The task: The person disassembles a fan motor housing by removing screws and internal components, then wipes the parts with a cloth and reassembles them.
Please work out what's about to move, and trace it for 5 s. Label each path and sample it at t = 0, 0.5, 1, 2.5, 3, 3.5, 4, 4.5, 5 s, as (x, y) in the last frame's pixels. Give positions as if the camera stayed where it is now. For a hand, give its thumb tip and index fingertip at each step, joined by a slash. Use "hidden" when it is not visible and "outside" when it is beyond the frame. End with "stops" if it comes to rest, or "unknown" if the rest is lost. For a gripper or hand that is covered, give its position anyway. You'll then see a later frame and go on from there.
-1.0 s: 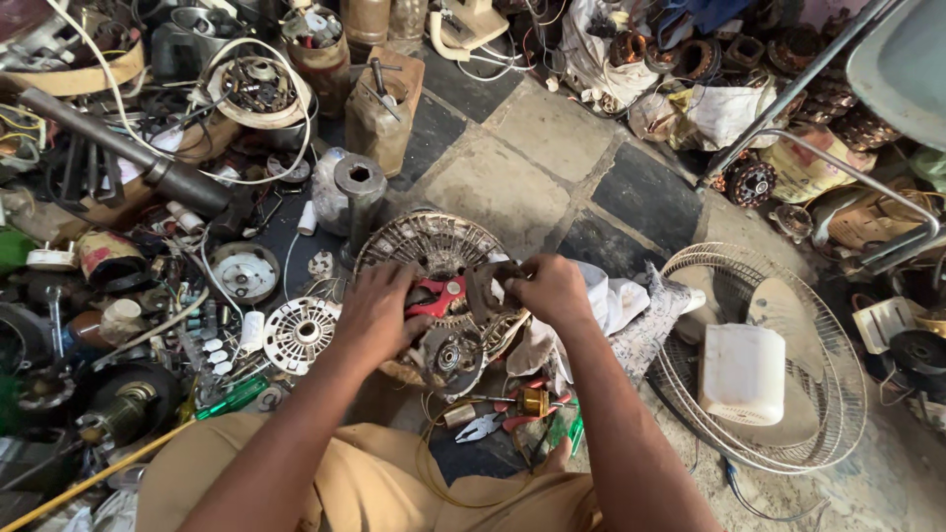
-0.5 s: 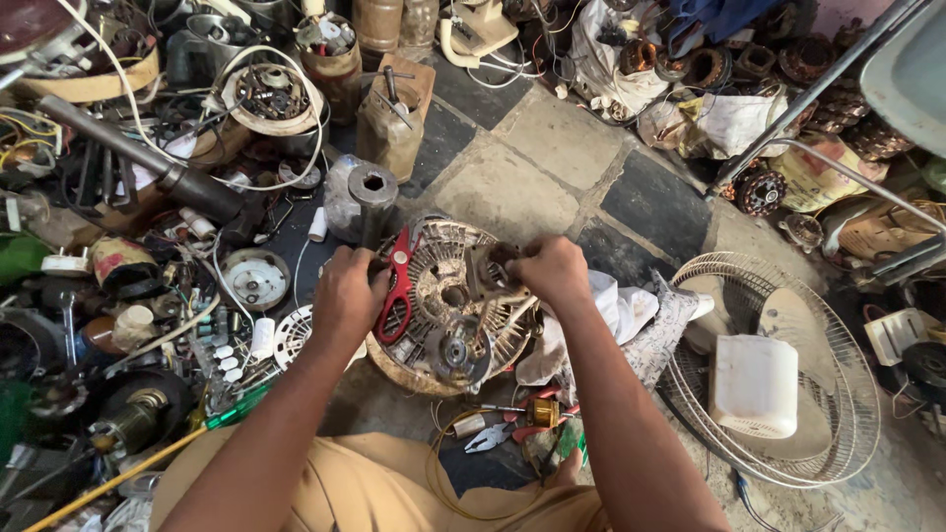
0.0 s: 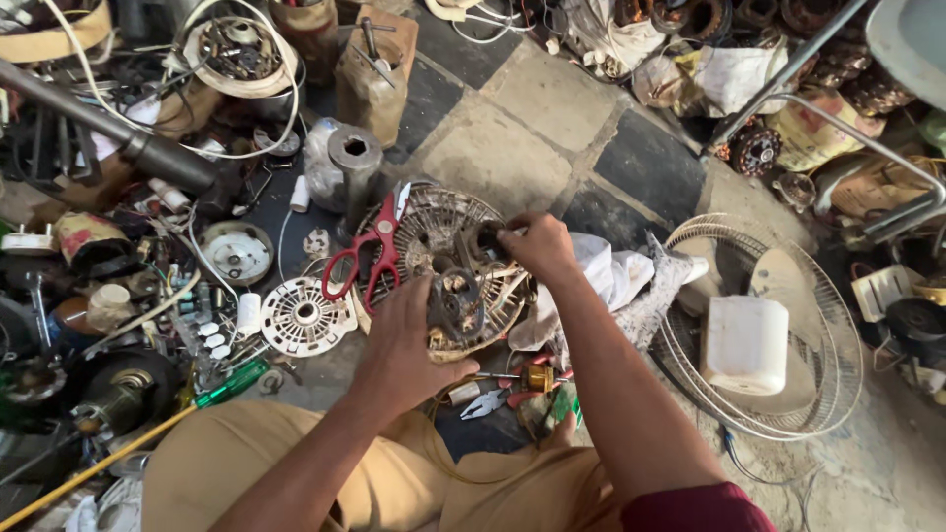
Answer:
round metal motor housing cover: (454, 304) (459, 287) (452, 284) (467, 290) stops
white wiping cloth: (591, 284) (584, 292) (518, 290) (533, 319) (523, 302) (481, 327) (513, 327) (486, 348) (476, 357)
left hand: (468, 360)/(427, 273) (448, 326)/(448, 252) (442, 327)/(452, 255) (442, 320)/(459, 251) (440, 324)/(462, 251) (441, 326)/(466, 257) (445, 320)/(464, 249) (439, 324)/(466, 253) (435, 326)/(463, 253)
right hand: (503, 240)/(513, 228) (626, 281)/(631, 290) (462, 298)/(470, 286) (570, 284)/(551, 283) (445, 339)/(469, 295) (490, 280)/(473, 279) (476, 354)/(479, 336) (495, 329)/(497, 309) (468, 322)/(461, 299)

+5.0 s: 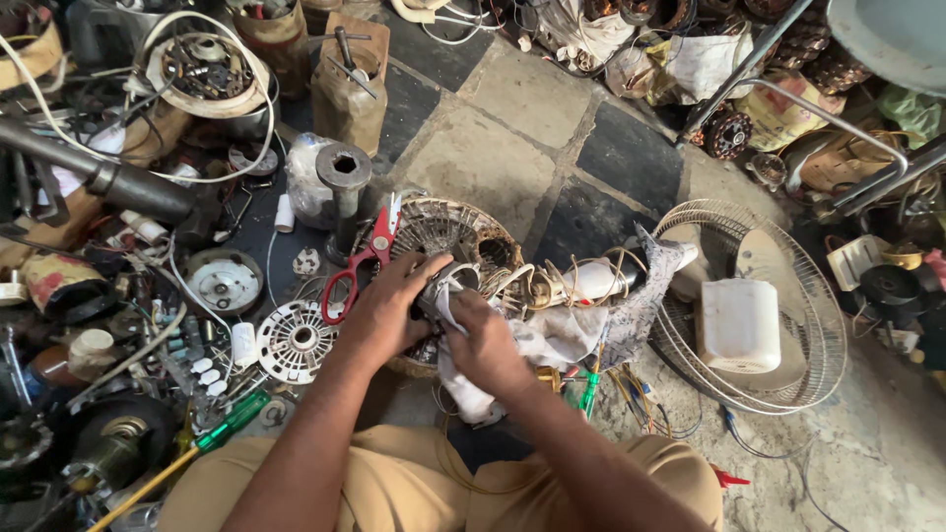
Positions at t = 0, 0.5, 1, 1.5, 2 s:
white wiping cloth: (466, 359) (500, 326) (507, 318) (480, 359) (490, 361)
left hand: (422, 330)/(445, 254) (421, 325)/(447, 255) (431, 325)/(446, 253) (433, 329)/(447, 255) (462, 317)/(435, 253)
right hand: (455, 324)/(446, 302) (451, 340)/(450, 313) (519, 318)/(525, 290) (504, 305)/(490, 298) (533, 306)/(526, 294)

